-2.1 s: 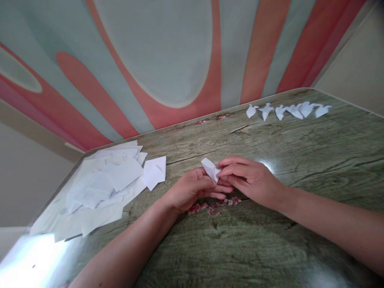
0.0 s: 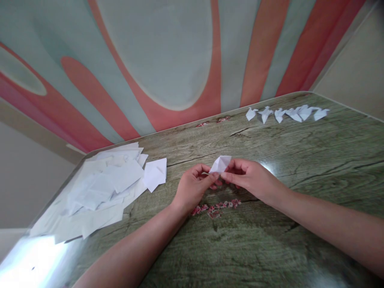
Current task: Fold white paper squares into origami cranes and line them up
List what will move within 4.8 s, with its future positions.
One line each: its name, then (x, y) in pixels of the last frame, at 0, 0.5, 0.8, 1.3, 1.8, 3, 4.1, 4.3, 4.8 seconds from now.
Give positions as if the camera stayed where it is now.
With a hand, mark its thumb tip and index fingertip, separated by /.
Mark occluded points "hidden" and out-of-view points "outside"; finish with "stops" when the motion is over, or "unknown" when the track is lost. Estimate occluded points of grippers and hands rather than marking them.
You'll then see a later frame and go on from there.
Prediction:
partly folded white origami paper: (220, 166) (218, 174) (218, 172) (219, 172) (220, 173) (221, 178) (220, 183) (220, 187) (225, 189)
left hand: (220, 174)/(215, 176) (220, 180)/(219, 169) (215, 177)/(214, 176) (218, 176)/(214, 173) (218, 178)/(214, 174) (225, 183)/(221, 170) (219, 171)/(222, 178) (216, 170)/(219, 179) (223, 178)/(221, 181)

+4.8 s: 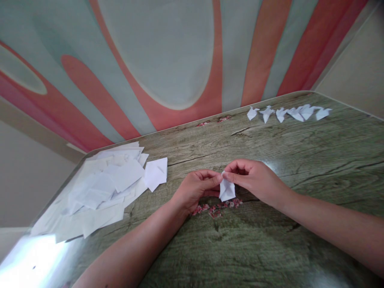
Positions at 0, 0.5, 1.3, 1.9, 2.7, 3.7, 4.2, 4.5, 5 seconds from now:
partly folded white origami paper: (227, 189) (221, 185) (221, 183) (226, 186) (227, 188) (223, 183) (221, 177) (222, 179) (218, 181)
left hand: (224, 178)/(222, 181) (224, 178)/(222, 177) (225, 182)/(223, 184) (226, 179)/(229, 185) (223, 182)/(228, 188) (223, 176)/(218, 177) (217, 171)/(211, 176) (220, 173)/(216, 175) (216, 170)/(212, 174)
right hand: (225, 175)/(225, 177) (225, 177)/(225, 177) (226, 176)/(224, 177) (226, 177)/(223, 177) (229, 182)/(222, 182) (225, 175)/(221, 166) (224, 170)/(222, 176) (223, 171)/(224, 178) (221, 176)/(219, 168)

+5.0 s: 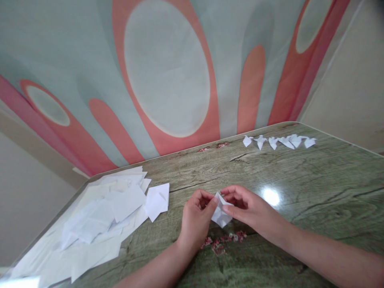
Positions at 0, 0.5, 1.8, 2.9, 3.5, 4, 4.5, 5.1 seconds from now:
partly folded white origami paper: (221, 211) (233, 207) (221, 196) (226, 199) stops
left hand: (219, 198)/(215, 202) (223, 209)/(228, 207) (217, 203)/(221, 206) (225, 208)/(222, 214) (227, 211)/(225, 217) (228, 213)/(225, 217) (230, 211)/(226, 215) (232, 212)/(228, 218)
right hand: (224, 206)/(221, 196) (227, 201)/(223, 199) (230, 208)/(221, 204) (230, 209)/(227, 211) (229, 206)/(229, 207) stops

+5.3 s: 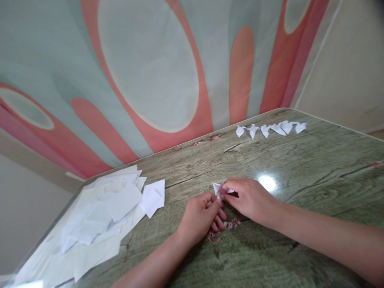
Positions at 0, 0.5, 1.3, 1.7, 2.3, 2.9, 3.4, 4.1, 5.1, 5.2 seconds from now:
partly folded white origami paper: (218, 190) (219, 187) (217, 187) (216, 189) (215, 188) (214, 187) (214, 197) (216, 206) (223, 208) (224, 207)
left hand: (222, 201)/(222, 210) (223, 200)/(221, 208) (223, 196)/(220, 205) (224, 197)/(223, 205) (220, 196)/(223, 204) (222, 196)/(225, 207) (209, 199)/(210, 184) (213, 204)/(217, 201) (222, 200)/(224, 201) (225, 203)/(226, 202)
right hand: (226, 195)/(224, 198) (223, 194)/(222, 197) (216, 194)/(218, 200) (217, 192)/(225, 201) (217, 193)/(222, 203) (218, 192)/(224, 203) (221, 194)/(227, 203) (220, 197)/(222, 204) (226, 195)/(228, 201) (226, 195)/(229, 200)

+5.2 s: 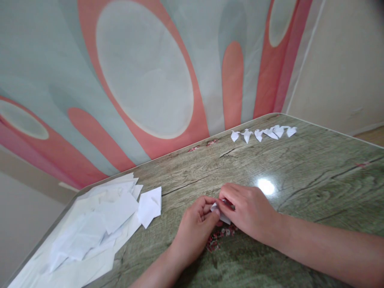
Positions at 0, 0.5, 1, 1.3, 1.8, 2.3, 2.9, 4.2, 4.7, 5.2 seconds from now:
partly folded white origami paper: (221, 214) (219, 212) (222, 216) (222, 217) (223, 220) (223, 220) (224, 219) (209, 215) (212, 218) (213, 224)
left hand: (222, 209)/(223, 208) (216, 207)/(219, 209) (220, 212)/(223, 216) (222, 212)/(224, 218) (224, 216)/(226, 221) (225, 217)/(227, 223) (224, 211)/(223, 221) (211, 204)/(211, 204) (211, 205)/(211, 204) (213, 209)/(213, 209)
right hand: (223, 200)/(226, 206) (219, 201)/(222, 208) (218, 205)/(223, 210) (220, 205)/(225, 212) (222, 208)/(225, 215) (223, 208)/(226, 215) (224, 206)/(226, 212) (215, 206)/(217, 211) (215, 203)/(216, 209) (213, 209)/(217, 215)

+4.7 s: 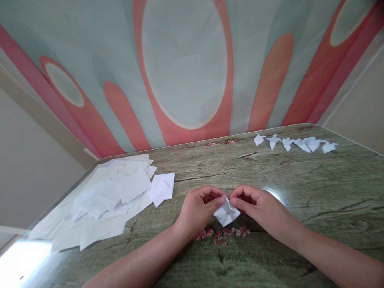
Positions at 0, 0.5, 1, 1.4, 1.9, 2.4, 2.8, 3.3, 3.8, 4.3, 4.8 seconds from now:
partly folded white origami paper: (226, 212) (226, 219) (227, 222) (226, 215) (227, 218) (229, 219) (223, 209) (223, 210) (225, 212) (230, 217) (234, 217)
left hand: (228, 199)/(227, 200) (229, 204)/(228, 204) (230, 206)/(229, 197) (230, 203)/(228, 210) (229, 205)/(228, 213) (234, 206)/(231, 213) (230, 199)/(225, 203) (234, 205)/(228, 203) (229, 207)/(229, 203) (225, 206)/(228, 212) (225, 204)/(229, 202)
right hand: (232, 199)/(231, 205) (230, 205)/(231, 211) (229, 207)/(232, 213) (231, 200)/(231, 208) (230, 202)/(231, 209) (231, 201)/(232, 207) (231, 210)/(229, 208) (230, 206)/(232, 210) (231, 205)/(233, 208) stops

